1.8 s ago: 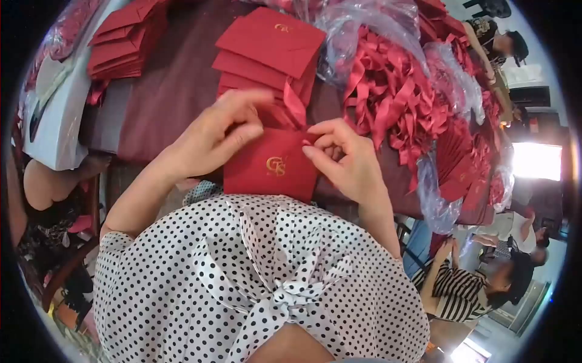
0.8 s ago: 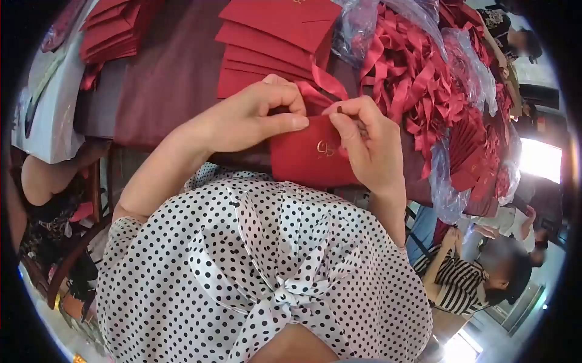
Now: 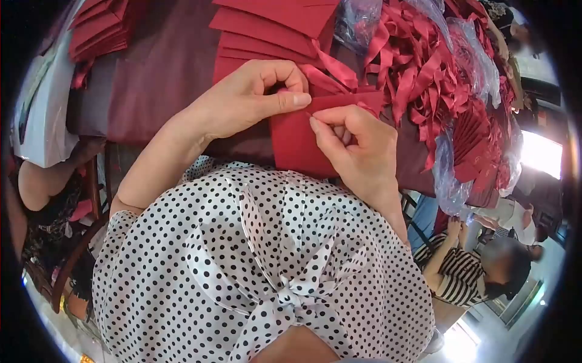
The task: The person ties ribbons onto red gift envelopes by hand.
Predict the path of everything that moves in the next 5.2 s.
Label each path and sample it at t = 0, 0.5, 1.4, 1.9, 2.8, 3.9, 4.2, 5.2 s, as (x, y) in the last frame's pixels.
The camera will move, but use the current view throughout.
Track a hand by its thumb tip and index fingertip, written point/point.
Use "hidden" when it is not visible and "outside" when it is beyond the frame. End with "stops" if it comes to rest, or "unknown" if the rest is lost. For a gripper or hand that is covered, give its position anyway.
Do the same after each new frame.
red paper gift bag with gold logo: (320, 136) (311, 135) (311, 142) (315, 145) (321, 145) (497, 169) (476, 125) (484, 151)
red satin ribbon: (362, 109) (361, 111) (301, 122) (319, 133) (286, 99) hidden hidden hidden
left hand: (307, 102)/(290, 104) (301, 107)/(288, 102) (295, 105)/(280, 111) (276, 134)/(289, 132) (293, 22)/(285, 25) (292, 93)/(294, 86) (272, 80)/(276, 79) (254, 74)/(257, 75)
right hand: (317, 124)/(320, 120) (318, 141)/(320, 132) (298, 128)/(325, 102) (306, 139)/(333, 125) (305, 212)/(326, 188) (485, 151)/(494, 153) (450, 159)/(483, 165) (472, 163)/(501, 174)

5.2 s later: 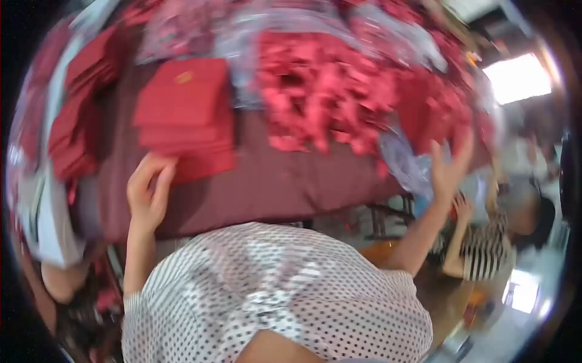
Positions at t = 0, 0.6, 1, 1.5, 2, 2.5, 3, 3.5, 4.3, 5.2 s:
red paper gift bag with gold logo: (182, 93) (143, 168) (155, 186) (169, 209) (192, 219) (193, 231) (195, 231) (197, 228) (183, 247) (217, 232)
red satin ribbon: hidden hidden (278, 129) (278, 142) (203, 154) (187, 160) (185, 164) (190, 168) (185, 155) (223, 202)
left hand: (148, 200)/(151, 199) (150, 166)/(136, 140) (155, 171)/(149, 147) (150, 179)/(140, 173) (175, 191)/(175, 191) (181, 217)/(186, 209) (181, 218)/(182, 210) (181, 203)/(181, 202) (180, 207)/(183, 202) (161, 245)/(159, 236)
right hand: (394, 118)/(434, 102) (223, 198)/(220, 177) (294, 131)/(294, 122) (274, 162)/(276, 154) (233, 192)/(220, 180) (196, 207)/(194, 197) (204, 213)/(195, 207) (199, 206)/(192, 202) (193, 222)/(198, 206) (213, 220)/(212, 197)

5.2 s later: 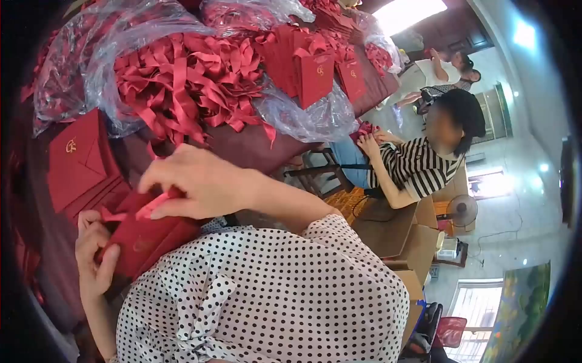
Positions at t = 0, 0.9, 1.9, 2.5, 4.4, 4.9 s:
red paper gift bag with gold logo: (150, 236) (136, 250) (136, 250) (122, 260) (154, 207) (159, 235)
red satin ribbon: (150, 205) (131, 228) (138, 232) (127, 247) (97, 188) (97, 197)
left hand: (106, 263)/(105, 257) (111, 235)/(114, 246) (113, 226)/(117, 233) (102, 249)/(106, 259) (57, 206)/(89, 186) (103, 216)/(105, 208)
right hand: (144, 225)/(138, 202) (159, 215)/(143, 203) (129, 234)/(126, 232) (125, 258)/(123, 245) (131, 199)/(106, 197) (98, 224)/(90, 223)

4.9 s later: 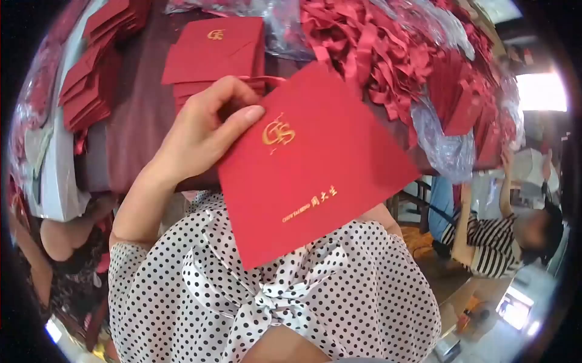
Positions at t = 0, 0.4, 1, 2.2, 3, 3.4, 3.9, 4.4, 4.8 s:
red paper gift bag with gold logo: (305, 163) (257, 126) (262, 111) (247, 145) (246, 147) (249, 149) (247, 154) (259, 154) (253, 145)
red satin ribbon: (259, 82) (222, 37) (255, 49) hidden hidden hidden hidden (220, 108) (246, 92)
red satin ribbon: hidden hidden (398, 85) (297, 104) (298, 108) (268, 102) (268, 114) (291, 121) (329, 117)
left hand: (254, 103)/(257, 98) (232, 71)/(226, 75) (246, 77)/(240, 76) (243, 119)/(251, 113) (243, 119)/(249, 113) (256, 120)/(251, 118) (253, 102)/(257, 107) (214, 71)/(211, 63) (235, 124)/(221, 112)
right hand: (236, 107)/(221, 102) (322, 96)/(317, 87) (406, 112)/(412, 99) (272, 114)/(275, 107) (272, 119)/(274, 111) (274, 118)/(278, 111) (266, 128)/(269, 105) (287, 133)/(295, 111) (351, 134)/(356, 104)

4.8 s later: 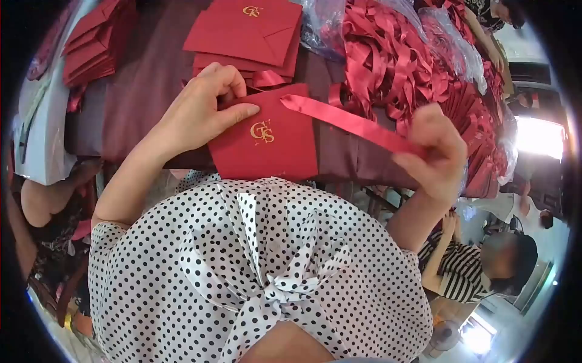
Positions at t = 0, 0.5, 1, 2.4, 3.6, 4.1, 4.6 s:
red paper gift bag with gold logo: (265, 135) (287, 143) (273, 143) (256, 153) (490, 163) (480, 152) (473, 153)
red paper gift bag with gold logo: (244, 30) (244, 30) (244, 30) (244, 30) (244, 30) (266, 32) (239, 27)
red satin ribbon: (266, 79) (299, 89) (280, 86) (279, 89) hidden hidden hidden
red satin ribbon: (350, 123) (332, 115) (306, 109) (288, 135) hidden hidden hidden
left hand: (248, 110)/(236, 95) (283, 107)/(256, 110) (268, 110)/(255, 119) (263, 105)/(250, 115) (248, 97)/(254, 99) (231, 21)/(225, 19) (251, 1)/outside
right hand: (368, 143)/(380, 115) (363, 154)/(377, 134) (308, 117)/(300, 103) (266, 131)/(280, 122) (486, 157)/(491, 162) (486, 146)/(494, 147) (411, 134)/(419, 130)

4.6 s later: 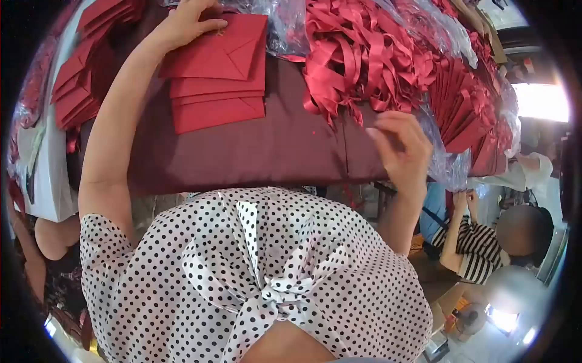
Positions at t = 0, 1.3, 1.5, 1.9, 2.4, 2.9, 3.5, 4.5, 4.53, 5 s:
red paper gift bag with gold logo: (216, 47) (251, 152) (254, 157) (249, 161) (250, 165) (255, 164) (254, 163) stops
red satin ribbon: hidden (284, 111) (277, 129) (260, 124) (279, 138) (292, 121) (298, 120) (301, 117) (301, 118) (290, 106)
left hand: (220, 22)/(218, 6) (237, 124)/(233, 115) (234, 128)/(237, 123) (231, 146)/(233, 140) (232, 147)/(232, 143) (248, 152)/(247, 138) (257, 148)/(248, 145) (258, 149)/(257, 138) (258, 149)/(256, 138) (258, 139)/(246, 131)
right hand: (396, 129)/(403, 123) (286, 114)/(270, 86) (269, 125)/(263, 116) (262, 132)/(257, 127) (258, 142)/(256, 134) (272, 149)/(273, 143) (275, 150)/(277, 143) (279, 147)/(285, 143) (279, 146)/(285, 143) (273, 130)/(275, 126)

